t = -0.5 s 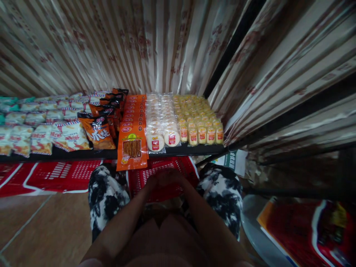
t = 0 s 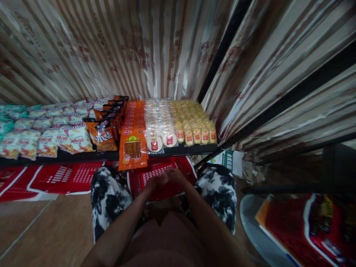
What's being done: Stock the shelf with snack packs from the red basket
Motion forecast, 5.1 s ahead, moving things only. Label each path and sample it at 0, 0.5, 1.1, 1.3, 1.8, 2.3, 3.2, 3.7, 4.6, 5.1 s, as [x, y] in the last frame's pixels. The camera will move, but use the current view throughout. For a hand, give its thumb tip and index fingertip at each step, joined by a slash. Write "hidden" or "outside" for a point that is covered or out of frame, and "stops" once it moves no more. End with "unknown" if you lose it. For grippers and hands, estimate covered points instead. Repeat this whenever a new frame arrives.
round white rice cracker pack with red label: hidden [169, 173] [169, 175] [170, 174] [167, 176] [168, 177] [170, 174] [173, 167] [173, 144] [172, 143]
right hand: [166, 171]/[165, 174] [169, 171]/[169, 171] [173, 172]/[172, 176] [173, 170]/[171, 175] [172, 166]/[172, 176] [172, 168]/[172, 177] [173, 177]/[170, 175] [177, 166]/[177, 169] [178, 144]/[177, 147] [178, 146]/[178, 140]

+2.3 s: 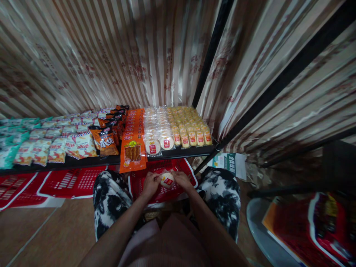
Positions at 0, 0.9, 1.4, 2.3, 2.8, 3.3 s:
round white rice cracker pack with red label: [167, 179] [168, 176] [170, 168] [169, 147] stops
left hand: [160, 177]/[161, 177] [165, 170]/[166, 170] [164, 165]/[163, 156] [165, 165]/[170, 156] stops
right hand: [171, 171]/[171, 179] [171, 179]/[169, 177] [174, 167]/[175, 170] [174, 146]/[174, 149] [174, 149]/[175, 143] [173, 152]/[172, 148]

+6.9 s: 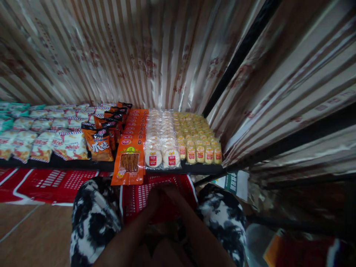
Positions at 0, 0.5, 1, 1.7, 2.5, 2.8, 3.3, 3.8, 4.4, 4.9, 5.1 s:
round white rice cracker pack with red label: hidden [158, 193] [154, 199] [154, 196] [152, 205] [155, 202] [164, 193] [169, 178] [171, 169] stops
left hand: [160, 191]/[164, 193] [153, 198]/[157, 193] [149, 200]/[150, 196] [148, 199]/[147, 192] [149, 203]/[149, 197] [150, 200]/[150, 191] [157, 191]/[157, 180] [161, 177]/[161, 166] [164, 172]/[163, 161] stops

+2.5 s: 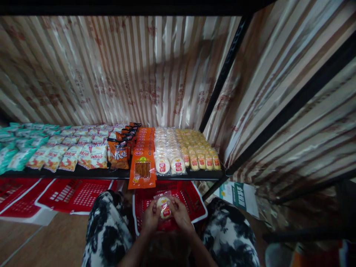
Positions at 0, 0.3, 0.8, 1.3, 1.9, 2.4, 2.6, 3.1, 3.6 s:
round white rice cracker pack with red label: [165, 208] [167, 202] [175, 193] [177, 180] [178, 173] [177, 171] [178, 171] [173, 171] [167, 170]
left hand: [161, 205]/[161, 203] [162, 201]/[161, 195] [168, 193]/[167, 184] [171, 180]/[170, 172] [173, 176]/[171, 167] [172, 175]/[170, 165] [171, 176]/[170, 165] [169, 176]/[166, 166] [169, 175]/[163, 163]
right hand: [168, 201]/[166, 200] [172, 197]/[171, 198] [178, 189]/[177, 188] [182, 179]/[181, 173] [183, 174]/[183, 170] [183, 171]/[183, 167] [183, 171]/[183, 167] [179, 171]/[178, 169] [174, 171]/[171, 166]

